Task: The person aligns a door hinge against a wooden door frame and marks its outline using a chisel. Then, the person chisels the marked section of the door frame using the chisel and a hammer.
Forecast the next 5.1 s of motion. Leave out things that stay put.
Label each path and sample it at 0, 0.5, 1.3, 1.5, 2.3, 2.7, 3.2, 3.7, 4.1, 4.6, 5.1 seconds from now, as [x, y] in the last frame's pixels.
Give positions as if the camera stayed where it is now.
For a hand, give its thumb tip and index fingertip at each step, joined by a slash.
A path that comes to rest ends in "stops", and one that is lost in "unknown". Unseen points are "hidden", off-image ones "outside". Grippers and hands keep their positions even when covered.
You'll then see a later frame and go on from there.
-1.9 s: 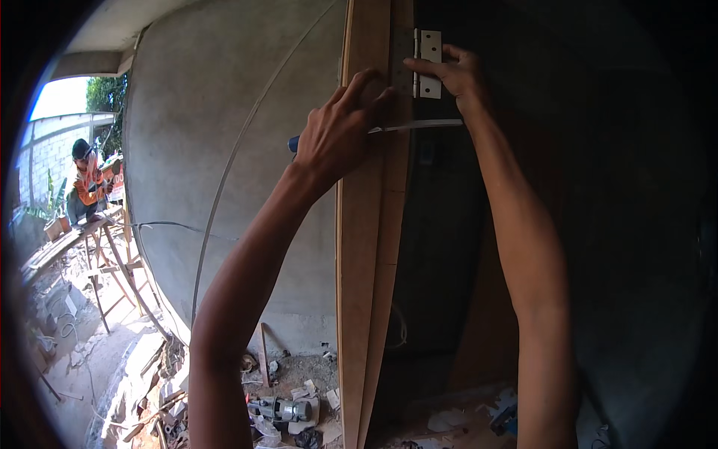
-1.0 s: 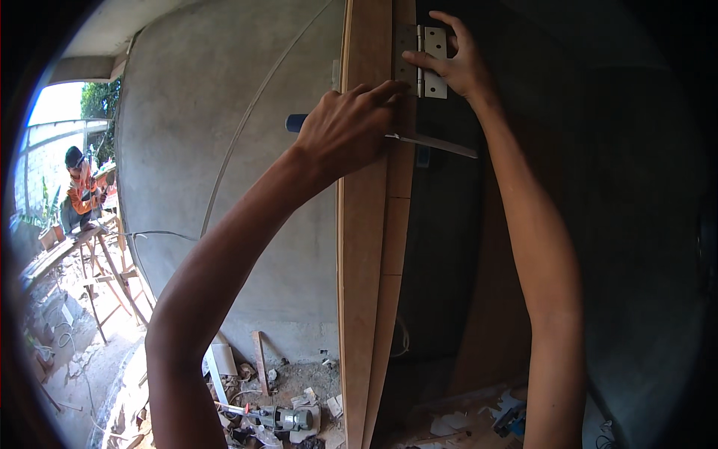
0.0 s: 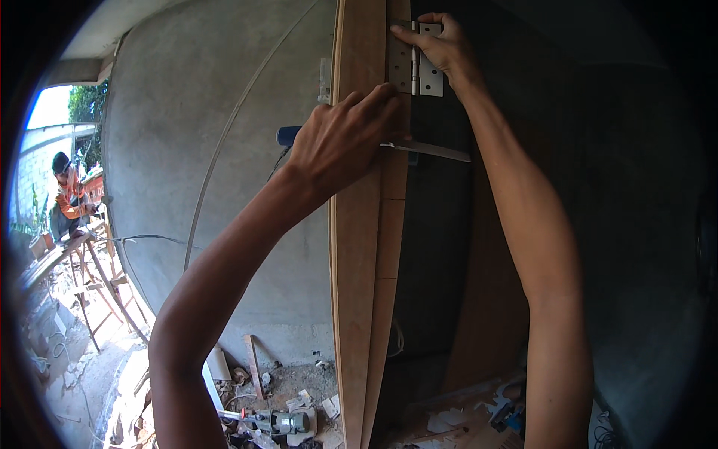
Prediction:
silver metal door hinge: [415, 61] [490, 166] outside outside outside outside stops
blue-handled chisel: [383, 144] [329, 285] outside outside outside outside [472, 419] [488, 157] [483, 96] [480, 56] [455, 66]
left hand: [385, 133]/[392, 109] [344, 280]/[352, 286] outside outside outside outside [372, 446]/[357, 431] [394, 267]/[331, 211] [393, 279]/[350, 220] [399, 281]/[358, 222] [398, 281]/[363, 225]
right hand: [389, 32]/[418, 23] [494, 117]/[506, 115] outside outside outside outside [483, 427]/[466, 426] [514, 152]/[482, 166] [509, 103]/[499, 92] [491, 43]/[502, 67] [489, 60]/[534, 100]

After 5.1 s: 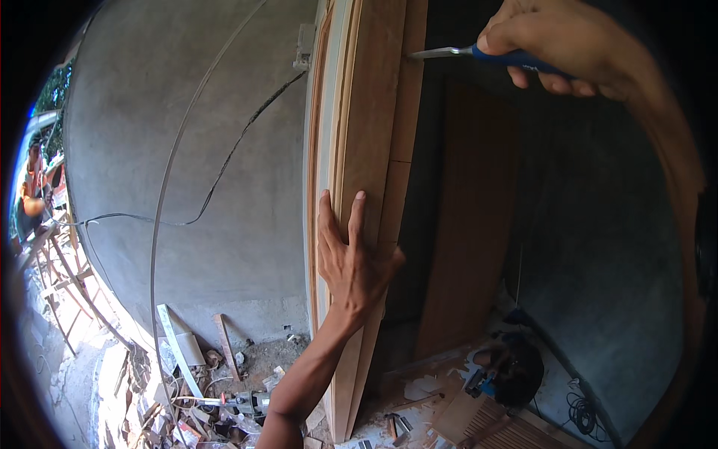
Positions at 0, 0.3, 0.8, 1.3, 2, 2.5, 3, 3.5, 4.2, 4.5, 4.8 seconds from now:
blue-handled chisel: [477, 51] [463, 97] [429, 120] [426, 109] [409, 120] [422, 116] [419, 107] [413, 96] [410, 110] [407, 103] [408, 82]
left hand: [390, 246]/[359, 191] [390, 245]/[361, 190] [390, 247]/[354, 189] [389, 242]/[353, 185] [389, 236]/[349, 187] [380, 217]/[345, 175] [421, 91]/[425, 107] [414, 80]/[414, 96] [412, 87]/[415, 101] [407, 94]/[409, 107] [407, 75]/[413, 93]
right hand: [507, 51]/[542, 89] [475, 108]/[489, 112] [438, 142]/[438, 125] [429, 127]/[432, 109] [410, 126]/[412, 112] [427, 131]/[429, 112] [422, 138]/[432, 103] [417, 127]/[431, 90] [414, 144]/[425, 104] [411, 153]/[424, 109] [414, 126]/[425, 87]

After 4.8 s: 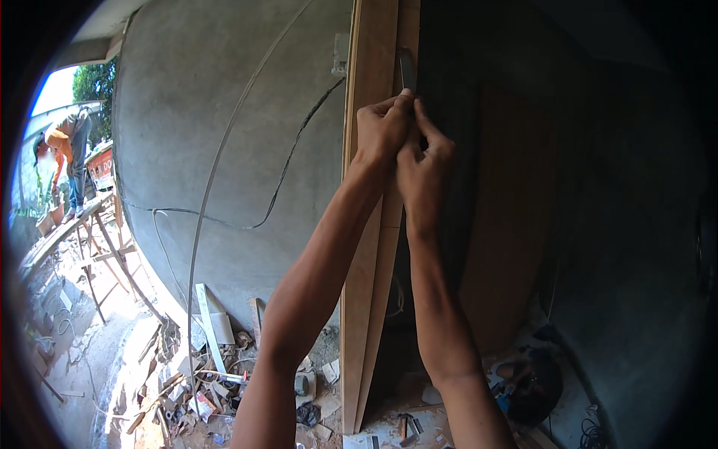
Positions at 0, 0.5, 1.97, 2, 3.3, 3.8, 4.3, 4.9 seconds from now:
blue-handled chisel: [409, 101] [398, 97] [380, 69] [375, 63] [374, 56] [373, 34] [373, 52] [373, 45]
left hand: [409, 95]/[418, 109] [396, 81]/[405, 94] [375, 54]/[385, 69] [374, 52]/[384, 67] [372, 45]/[381, 61] [371, 26]/[380, 45] [373, 39]/[381, 56] [371, 34]/[377, 49]
right hand: [411, 135]/[421, 105] [398, 123]/[409, 90] [378, 80]/[387, 56] [377, 76]/[387, 52] [370, 77]/[380, 54] [374, 54]/[382, 35] [373, 63]/[379, 43] [372, 54]/[377, 39]

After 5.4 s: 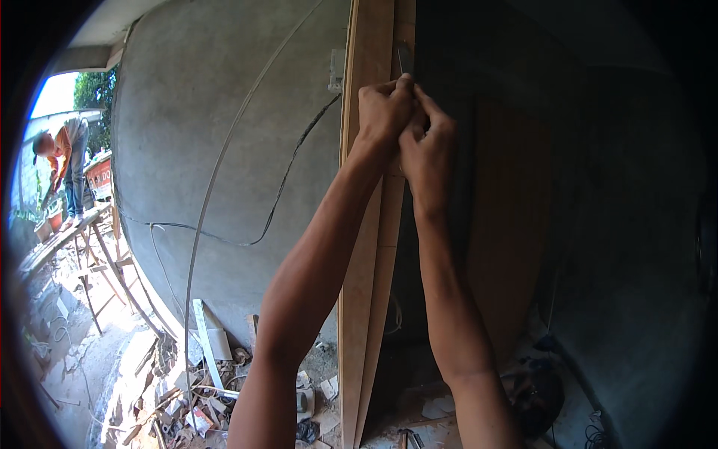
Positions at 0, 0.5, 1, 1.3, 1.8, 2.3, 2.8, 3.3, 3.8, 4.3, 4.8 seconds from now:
blue-handled chisel: [408, 86] [405, 86] [414, 93] [414, 84] [414, 84] [414, 84] [413, 72] [491, 143] [452, 158] [406, 137] [401, 131]
left hand: [410, 70]/[410, 86] [408, 68]/[408, 85] [413, 80]/[413, 92] [414, 71]/[412, 83] [412, 69]/[414, 82] [413, 68]/[411, 80] [412, 60]/[410, 74] [375, 70]/[392, 45] [371, 90]/[409, 65] [408, 113]/[411, 132] [404, 107]/[405, 118]
right hand: [415, 104]/[415, 81] [407, 107]/[412, 88] [420, 113]/[423, 93] [420, 102]/[421, 83] [419, 101]/[420, 82] [419, 104]/[421, 80] [418, 90]/[418, 71] [503, 153]/[496, 136] [463, 172]/[456, 151] [416, 155]/[408, 134] [401, 155]/[402, 132]

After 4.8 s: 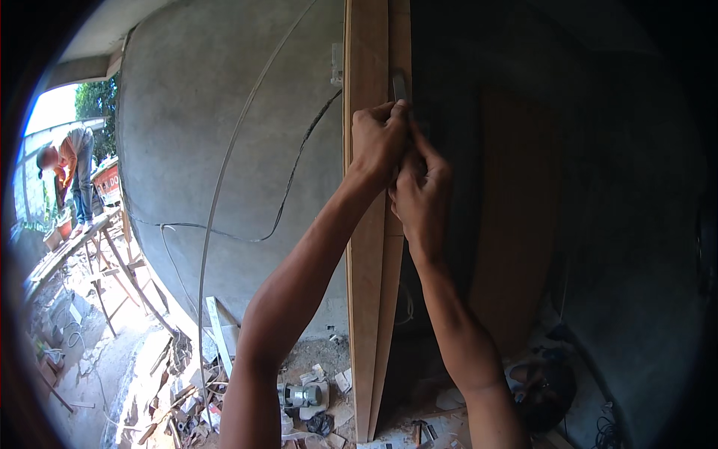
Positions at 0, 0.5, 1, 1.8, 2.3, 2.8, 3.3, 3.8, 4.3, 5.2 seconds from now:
blue-handled chisel: [405, 121] [407, 97] [406, 69] [417, 81] [413, 56] [417, 59] [453, 86] [467, 3] [441, 12] [417, 34]
left hand: [407, 97]/[408, 108] [404, 77]/[403, 87] [405, 51]/[403, 64] [415, 65]/[411, 79] [411, 41]/[412, 59] [415, 44]/[414, 54] [431, 76]/[434, 91] [441, 8]/[441, 11] [438, 21]/[432, 20] [425, 18]/[414, 16]
right hand: [406, 145]/[406, 122] [414, 118]/[411, 99] [412, 95]/[409, 77] [425, 100]/[420, 81] [418, 88]/[413, 74] [427, 86]/[424, 66] [460, 89]/[455, 87] outside outside outside

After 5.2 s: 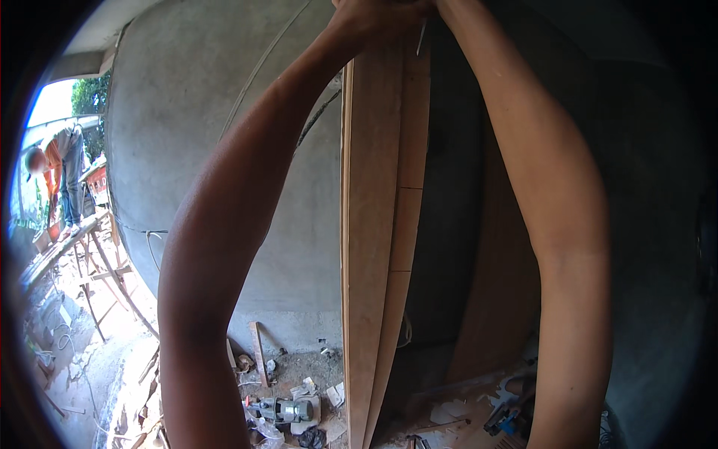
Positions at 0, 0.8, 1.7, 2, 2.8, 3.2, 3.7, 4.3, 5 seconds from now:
blue-handled chisel: [424, 22] [434, 25] [444, 1] [442, 0] outside outside outside outside outside
left hand: [435, 2]/[421, 1] [442, 8]/[427, 0] [410, 158]/[362, 84] [407, 162]/[357, 89] [409, 162]/[363, 89] unknown

